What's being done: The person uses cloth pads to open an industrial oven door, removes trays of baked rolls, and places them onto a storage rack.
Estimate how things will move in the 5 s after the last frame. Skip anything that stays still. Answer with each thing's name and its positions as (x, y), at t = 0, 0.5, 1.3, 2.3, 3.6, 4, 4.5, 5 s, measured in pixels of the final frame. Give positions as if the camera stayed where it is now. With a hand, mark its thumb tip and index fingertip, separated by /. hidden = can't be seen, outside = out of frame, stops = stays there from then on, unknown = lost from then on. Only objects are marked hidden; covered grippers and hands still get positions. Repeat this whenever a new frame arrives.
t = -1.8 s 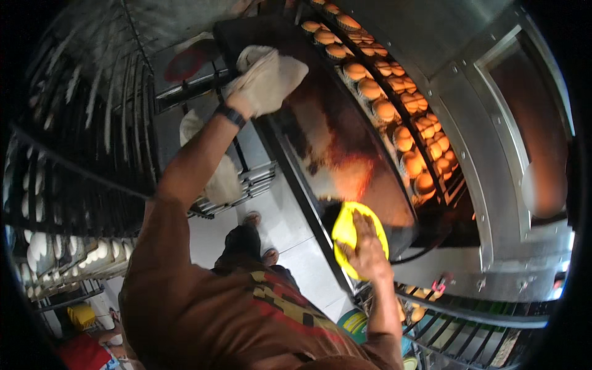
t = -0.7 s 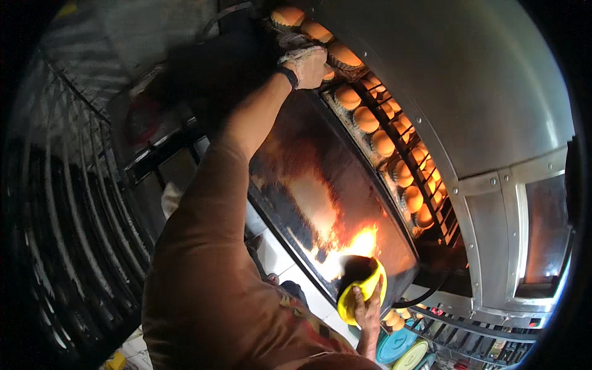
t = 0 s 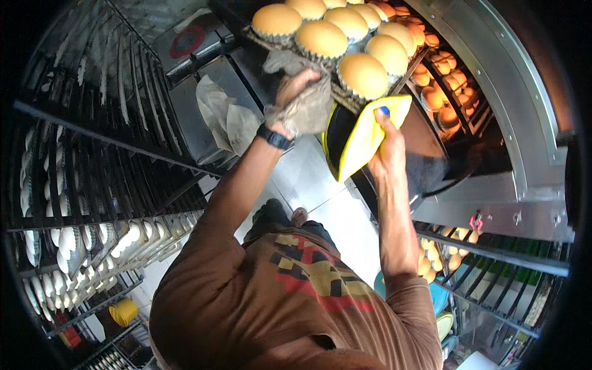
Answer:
yellow oven pad: (361, 135) (334, 250) (336, 321) (373, 346) (408, 301) (408, 306) (378, 289) (250, 157)
grey-beige cloth: (302, 97) (286, 215) (216, 269) (337, 301) (379, 262) (395, 253) (332, 268) (231, 294)
metal tray of baked rolls: (338, 42) (337, 162) (328, 301) (404, 313) (443, 260) (446, 260) (442, 260) (442, 260)
left hand: (315, 75)/(321, 83) (302, 195)/(308, 196) (216, 255)/(233, 251) (344, 299)/(348, 302) (385, 255)/(392, 254) (402, 249)/(405, 251) (332, 266)/(339, 262) (222, 297)/(227, 286)
right hand: (376, 112)/(373, 107) (349, 238)/(353, 226) (337, 319)/(337, 310) (375, 343)/(378, 339) (412, 297)/(412, 294) (417, 304)/(416, 299) (378, 285)/(378, 281) (245, 162)/(251, 139)

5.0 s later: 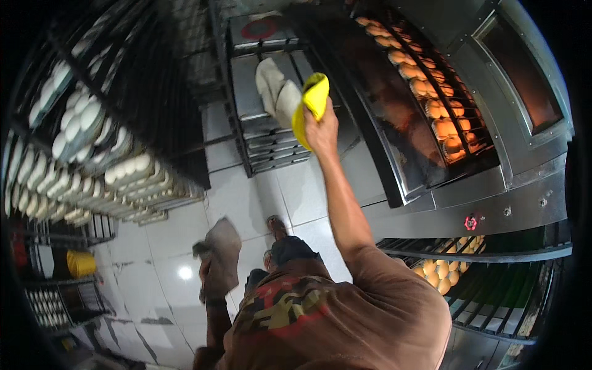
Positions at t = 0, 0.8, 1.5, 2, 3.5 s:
yellow oven pad: (312, 106) (300, 64) (554, 219) (554, 216) (250, 348)
grey-beige cloth: (220, 256) (220, 213) (316, 190) (319, 193) (210, 223)
left hand: (209, 256)/(219, 246) (203, 211)/(217, 210) (318, 176)/(328, 186) (323, 180)/(333, 191) (215, 234)/(212, 225)
right hand: (308, 108)/(318, 94) (305, 68)/(308, 70) (560, 212)/(565, 203) (561, 206)/(565, 203) (254, 345)/(254, 346)

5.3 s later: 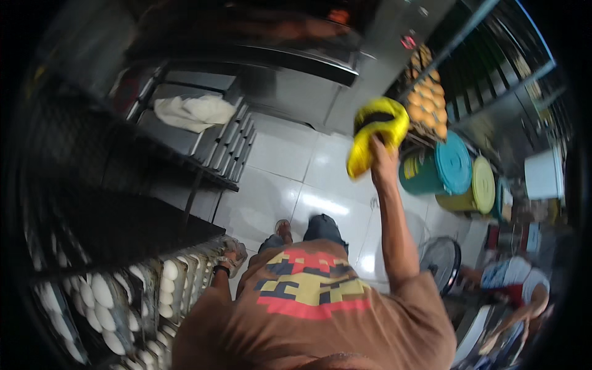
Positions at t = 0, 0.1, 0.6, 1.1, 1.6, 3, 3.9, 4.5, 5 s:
yellow oven pad: (376, 132) (343, 73) (324, 64) (324, 63) (328, 63) (330, 64) (327, 64) (330, 64) (378, 11)
grey-beige cloth: (233, 253) (233, 259) (232, 250) (240, 234) (242, 257) (238, 211) (237, 196) (238, 190) (228, 182)
left hand: (237, 259)/(233, 259) (239, 265)/(235, 265) (241, 258)/(237, 258) (244, 252)/(239, 251) (244, 265)/(239, 264) (229, 214)/(235, 207) (225, 188)/(229, 178) (222, 183)/(226, 174) (218, 172)/(222, 163)
right hand: (367, 131)/(366, 119) (342, 83)/(343, 65) (312, 70)/(315, 48) (311, 70)/(314, 49) (319, 72)/(312, 55) (323, 69)/(317, 52) (315, 71)/(318, 47) (319, 69)/(318, 51) (379, 11)/(382, 4)

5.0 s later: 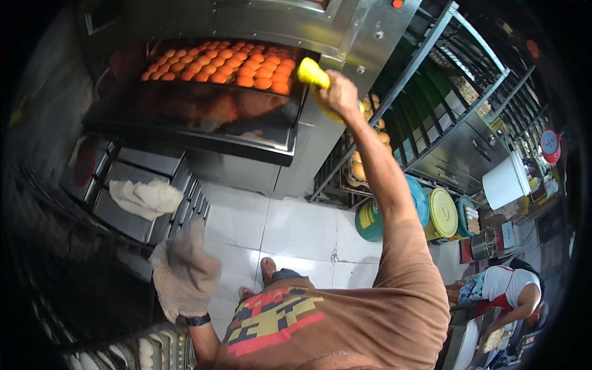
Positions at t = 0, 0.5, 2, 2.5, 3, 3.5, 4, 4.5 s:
yellow oven pad: (321, 85) (382, 26) (392, 33) (395, 39) (398, 45) (304, 106) (276, 109) (288, 150)
grey-beige cloth: (186, 270) (193, 250) (185, 171) (184, 128) (219, 74) (228, 76) (204, 88) (180, 148)
metal tray of baked rolls: (265, 73) (265, 73) (265, 73) (265, 73) (266, 65) (267, 68) (254, 71) (244, 100)
left hand: (176, 261)/(178, 252) (179, 247)/(182, 240) (175, 166)/(180, 159) (202, 117)/(201, 116) (229, 81)/(226, 82) (237, 72)/(233, 74) (215, 87)/(211, 80) (194, 141)/(191, 136)
right hand: (322, 86)/(325, 77) (383, 23)/(388, 13) (387, 21)/(389, 14) unknown

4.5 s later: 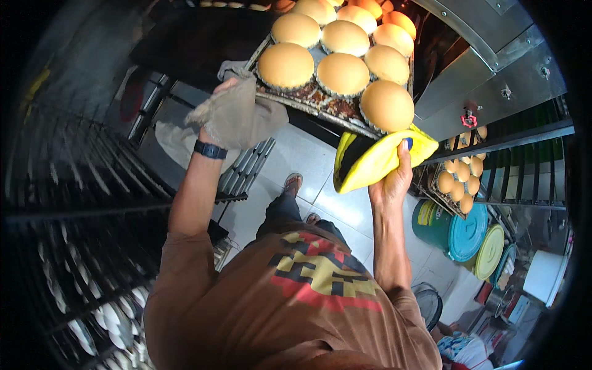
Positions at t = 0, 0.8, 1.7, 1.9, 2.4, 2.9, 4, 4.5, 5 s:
yellow oven pad: (381, 159) (372, 318) (422, 306) (432, 293) (451, 253) (432, 272) (372, 133) (368, 125) (375, 128)
grey-beige cloth: (236, 111) (240, 295) (373, 274) (384, 264) (420, 222) (453, 207) outside outside (244, 13)
metal tray of baked rolls: (340, 60) (340, 228) (444, 234) (447, 220) (464, 182) (457, 185) stops
left hand: (257, 104)/(254, 94) (238, 285)/(244, 281) (383, 266)/(384, 270) (393, 254)/(394, 259) (427, 224)/(427, 219) (457, 214)/(452, 210) outside outside outside
right hand: (404, 143)/(397, 133) (383, 316)/(385, 298) (431, 305)/(434, 295) (441, 290)/(442, 281) (462, 253)/(460, 246) (442, 271)/(439, 265) (371, 157)/(364, 118) (356, 139)/(370, 112) (373, 133)/(376, 125)

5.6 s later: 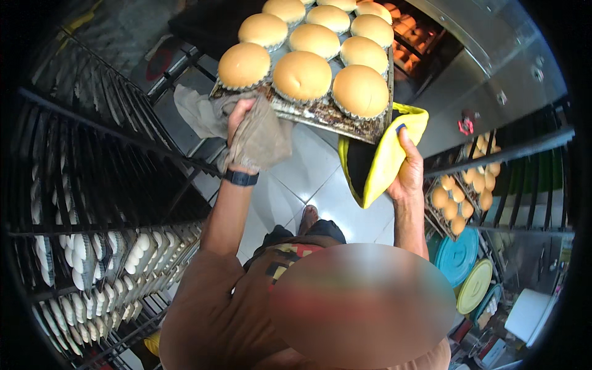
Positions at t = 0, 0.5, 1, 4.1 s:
yellow oven pad: (383, 155) (369, 306) (390, 336) (334, 89)
grey-beige cloth: (255, 132) (254, 291) (337, 309) (209, 30)
metal tray of baked rolls: (313, 57) (335, 275) (421, 287) (438, 139)
left hand: (255, 97)/(270, 96) (250, 267)/(263, 261) (349, 296)/(357, 295) (225, 22)/(224, 19)
right hand: (404, 130)/(388, 125) (372, 305)/(374, 288) (393, 333)/(398, 323) (331, 103)/(326, 73)

